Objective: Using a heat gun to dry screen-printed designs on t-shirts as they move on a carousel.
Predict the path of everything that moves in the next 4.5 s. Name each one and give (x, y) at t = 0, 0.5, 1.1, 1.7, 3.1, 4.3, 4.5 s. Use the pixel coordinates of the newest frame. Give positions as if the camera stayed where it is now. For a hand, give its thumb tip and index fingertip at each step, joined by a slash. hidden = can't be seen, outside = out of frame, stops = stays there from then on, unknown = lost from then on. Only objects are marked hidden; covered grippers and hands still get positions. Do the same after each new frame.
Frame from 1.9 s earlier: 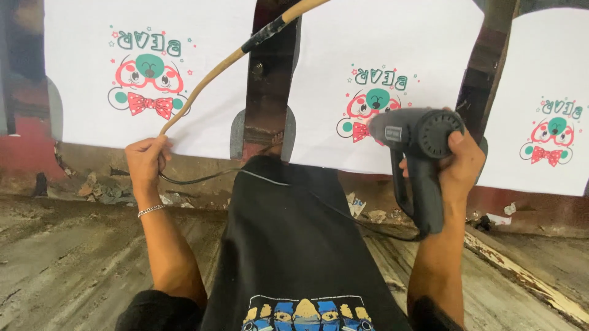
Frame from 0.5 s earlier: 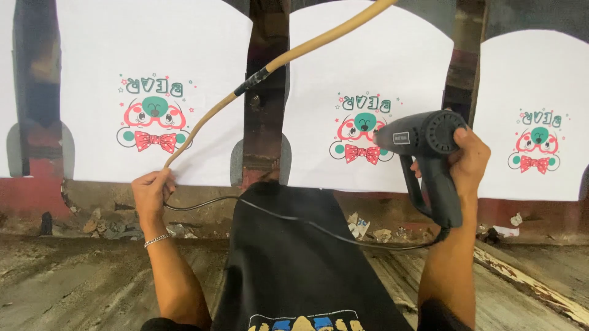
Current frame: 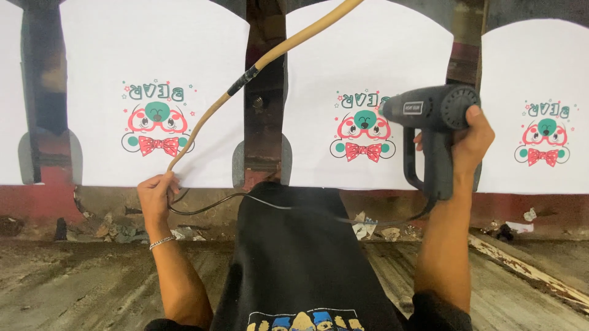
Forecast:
black heat gun: (436, 121) (444, 152) (442, 166) (432, 160) (438, 91) (116, 84) (109, 99)
tan extension cord with black tape: (244, 80) (239, 81) (222, 83) (235, 83) (294, 87) (117, 93) (128, 81)
left hand: (170, 171)/(178, 181) (170, 172)/(178, 179) (169, 173)/(177, 180) (170, 170)/(176, 181) (180, 182)/(179, 190) outside outside
right hand: (466, 110)/(447, 121) (473, 131)/(456, 120) (474, 154)/(460, 146) (464, 151)/(449, 142) (495, 86)/(451, 78) (110, 49)/(130, 74) (95, 61)/(118, 75)

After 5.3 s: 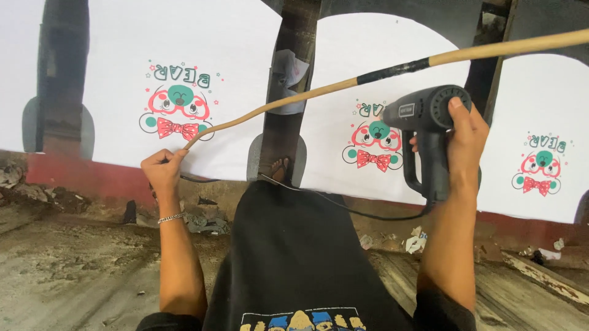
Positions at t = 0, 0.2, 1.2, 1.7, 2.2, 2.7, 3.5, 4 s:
black heat gun: (429, 122) (426, 108) (461, 125) (459, 134) (463, 168) (458, 170) (450, 201) (450, 185)
tan extension cord with black tape: (368, 78) (370, 86) (383, 95) (332, 86) (359, 100) (337, 100) (289, 98) (282, 113)
left hand: (190, 147)/(177, 168) (189, 149)/(177, 170) (211, 163)/(199, 182) (221, 179)/(218, 196) (233, 193)/(212, 216) (241, 185)/(228, 213) (228, 175)/(210, 206) (225, 179)/(204, 210)
right hand: (452, 106)/(443, 103) (456, 94)/(447, 95) (484, 102)/(475, 117) (487, 115)/(468, 120) (482, 145)/(467, 136) (485, 156)/(470, 145) (477, 185)/(462, 168) (474, 172)/(460, 158)

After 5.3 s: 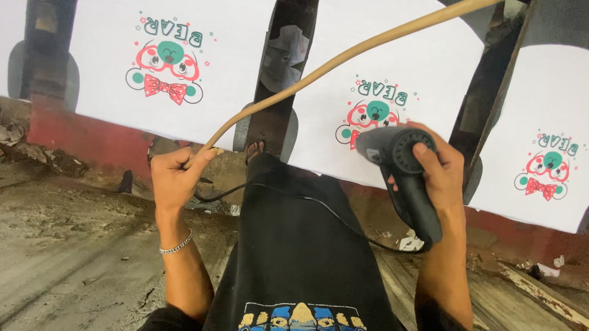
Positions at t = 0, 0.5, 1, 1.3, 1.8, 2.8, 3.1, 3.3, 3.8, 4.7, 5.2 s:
black heat gun: (399, 165) (392, 135) (410, 126) (419, 126) (428, 120) (459, 128) (296, 108) (175, 38) (123, 3) (100, 3) outside
tan extension cord with black tape: (327, 67) (346, 67) (334, 69) (334, 73) (336, 76) (322, 114) (221, 164) (126, 171) outside outside outside
left hand: (212, 149)/(187, 180) (221, 155)/(196, 183) (217, 153)/(197, 183) (219, 156)/(190, 183) (226, 156)/(196, 181) (196, 174)/(159, 192) (161, 192)/(111, 195) (79, 195)/(34, 193) outside outside outside
right hand: (415, 142)/(406, 121) (411, 116)/(396, 104) (438, 96)/(426, 97) (440, 99)/(428, 102) (457, 100)/(440, 99) (504, 111)/(482, 107) (322, 83)/(320, 66) outside outside outside outside

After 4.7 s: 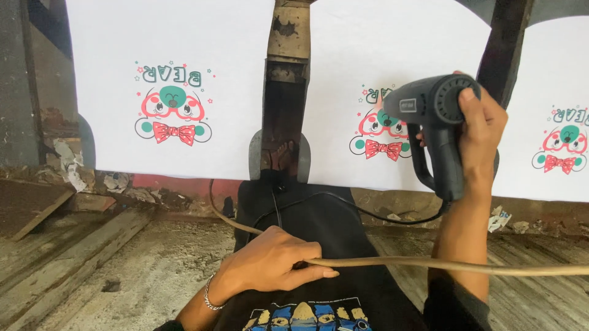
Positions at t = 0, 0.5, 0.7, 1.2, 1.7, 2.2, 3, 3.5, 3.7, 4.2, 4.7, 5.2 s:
black heat gun: (434, 114) (455, 96) (452, 103) (475, 120) (433, 123) (418, 144) (408, 161) (407, 184) (413, 169) (429, 181) (450, 166) (455, 186)
tan extension cord with black tape: (382, 261) (384, 258) (386, 257) (392, 256) (390, 258) (381, 266) (372, 273) (369, 276) (368, 277) (369, 276) (372, 274) (382, 270)
left hand: (331, 275)/(299, 270) (331, 275)/(302, 269) (332, 273)/(304, 267) (334, 270)/(301, 264) (336, 274)/(306, 268) (334, 282)/(303, 275) (330, 288)/(299, 278) (330, 291)/(298, 281) (329, 291)/(299, 280) (329, 290)/(300, 278) (331, 289)/(303, 280) (339, 285)/(310, 276)
right hand: (464, 85)/(445, 92) (490, 76)/(469, 93) (491, 82)/(473, 99) (515, 91)/(493, 106) (467, 107)/(451, 96) (447, 125)/(433, 110) (431, 150)/(420, 132) (431, 166)/(423, 150) (440, 159)/(431, 143) (458, 170)/(447, 154) (487, 161)/(469, 164) (492, 174)/(480, 158)

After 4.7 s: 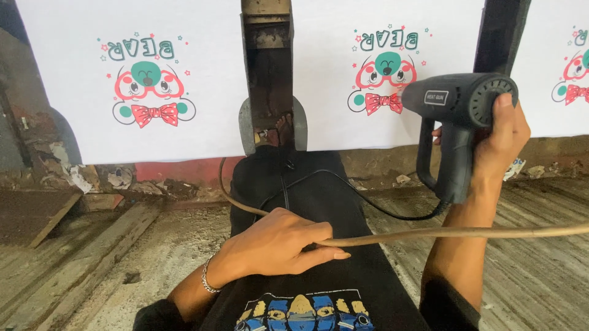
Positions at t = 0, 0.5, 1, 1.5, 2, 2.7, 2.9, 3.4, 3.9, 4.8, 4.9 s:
black heat gun: (458, 112) (465, 133) (486, 116) (484, 123) (472, 82) (465, 93) (471, 74) (451, 91) (423, 73) (497, 62) (484, 84)
tan extension cord with black tape: (382, 238) (392, 233) (409, 227) (422, 229) (425, 231) (425, 224) (425, 226) (420, 228) (415, 233) (407, 233) (404, 232)
left hand: (340, 259)/(309, 253) (348, 254)/(316, 248) (366, 250)/(330, 246) (379, 249)/(343, 248) (382, 251)/(347, 250) (382, 243)/(349, 243) (382, 243)/(347, 245) (379, 245)/(347, 245) (374, 249)/(344, 248) (363, 245)/(333, 248) (362, 247)/(331, 247)
right hand: (501, 98)/(480, 106) (507, 113)/(491, 99) (526, 102)/(507, 87) (525, 103)/(502, 87) (522, 58)/(499, 47) (509, 64)/(484, 49) (515, 48)/(491, 31) (488, 62)/(468, 43) (462, 43)/(445, 36) (551, 26)/(540, 49) (539, 50)/(516, 61)

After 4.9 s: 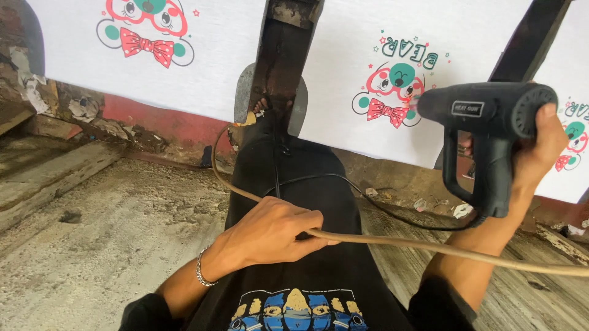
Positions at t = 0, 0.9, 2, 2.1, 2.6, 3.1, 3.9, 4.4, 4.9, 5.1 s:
black heat gun: (490, 122) outside outside outside outside outside outside outside (139, 11) (136, 15)
tan extension cord with black tape: (377, 240) (93, 214) (1, 185) (2, 184) (19, 177) (30, 179) (46, 181) (33, 183) (36, 184) (47, 186)
left hand: (333, 244)/(302, 237) (61, 218)/(49, 205) outside outside outside outside outside outside outside outside
right hand: (550, 105)/(525, 110) outside outside outside outside outside outside outside outside outside

